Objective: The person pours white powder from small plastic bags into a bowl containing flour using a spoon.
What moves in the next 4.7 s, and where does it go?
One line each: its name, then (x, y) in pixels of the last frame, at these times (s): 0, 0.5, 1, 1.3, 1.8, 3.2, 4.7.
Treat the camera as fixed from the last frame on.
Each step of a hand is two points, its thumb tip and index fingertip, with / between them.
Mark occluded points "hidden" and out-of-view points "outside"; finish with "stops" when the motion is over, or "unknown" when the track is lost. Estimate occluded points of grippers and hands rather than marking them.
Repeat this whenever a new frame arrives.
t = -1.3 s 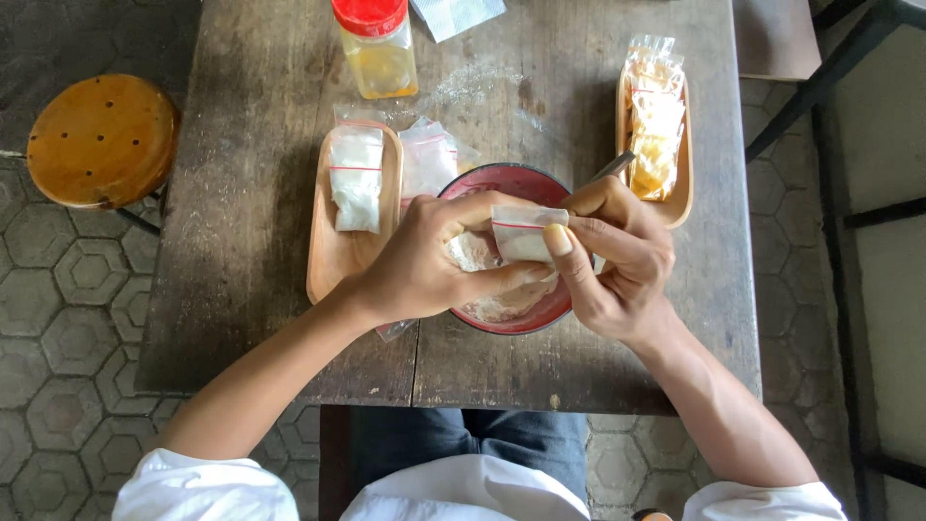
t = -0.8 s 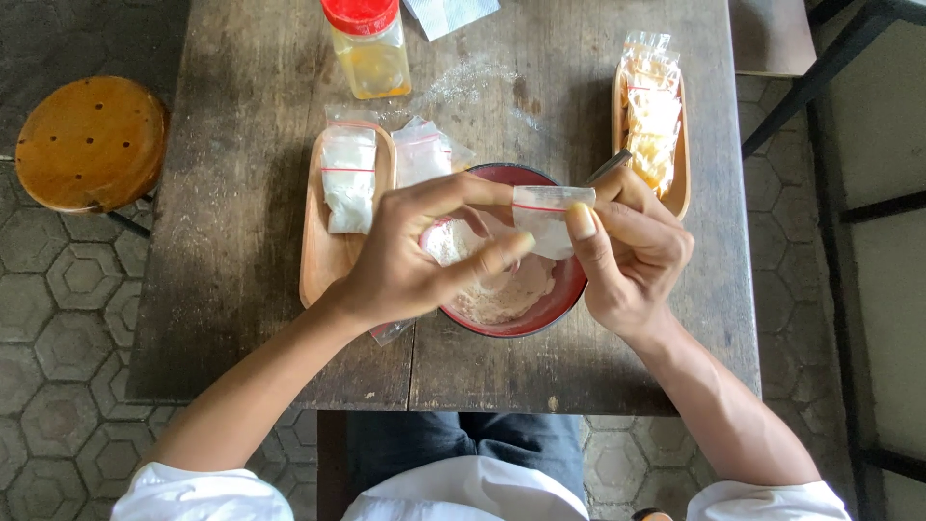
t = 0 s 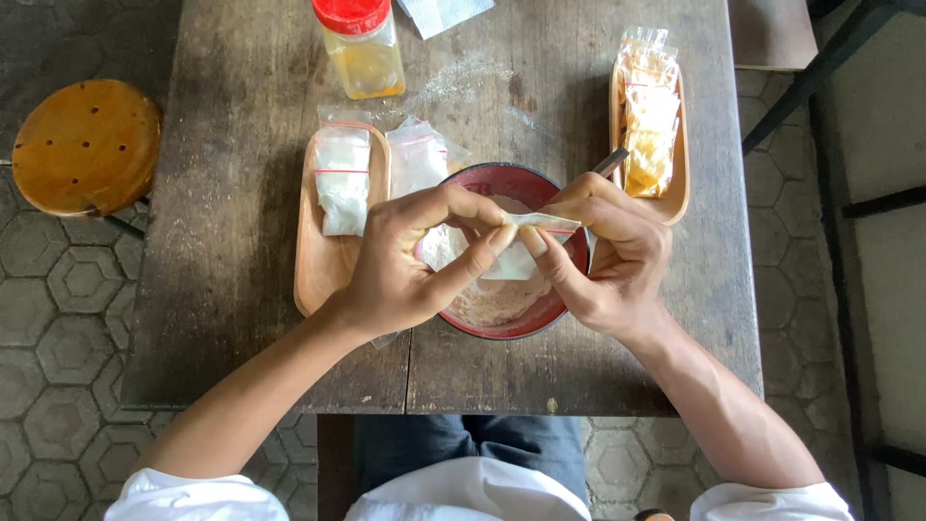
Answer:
small zip bag of white powder: (521, 246) (514, 232) (521, 212) (527, 213) (536, 213) (521, 224) (521, 239)
left hand: (506, 238)/(507, 227) (483, 219)/(483, 207) (513, 232)/(513, 211) (517, 245)/(521, 206) (509, 236)/(523, 214) (495, 229)/(498, 214) (504, 233)/(502, 219)
right hand: (529, 227)/(529, 220) (538, 217)/(542, 215) (532, 222)/(534, 226) (537, 222)/(534, 221) (535, 238)/(526, 228) (524, 228)/(533, 215) (555, 235)/(558, 222)

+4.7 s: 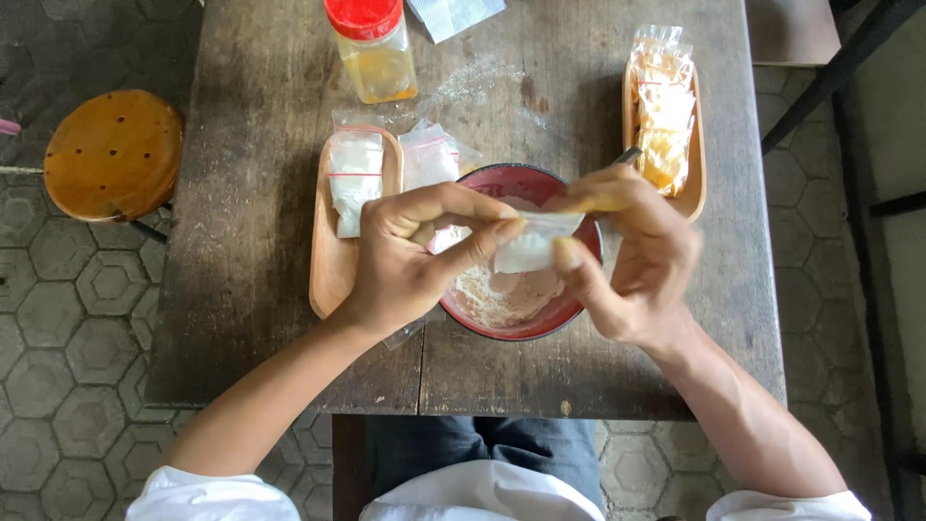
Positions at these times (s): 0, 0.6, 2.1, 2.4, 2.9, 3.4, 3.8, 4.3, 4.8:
small zip bag of white powder: (530, 240) (520, 237) (526, 228) (519, 239) (537, 261) (533, 376) (527, 375) (528, 386) (517, 425)
left hand: (512, 234)/(510, 221) (507, 228)/(511, 218) (504, 219)/(505, 215) (516, 235)/(520, 222) (511, 260)/(513, 253) (455, 347)/(441, 289) (464, 346)/(453, 297) (466, 368)/(453, 327) (519, 447)/(526, 399)
right hand: (564, 236)/(567, 223) (545, 222)/(552, 219) (561, 210)/(563, 214) (542, 223)/(542, 221) (548, 265)/(545, 234) (547, 367)/(536, 368) (544, 369)/(529, 369) (542, 380)/(529, 381) (535, 416)/(527, 416)

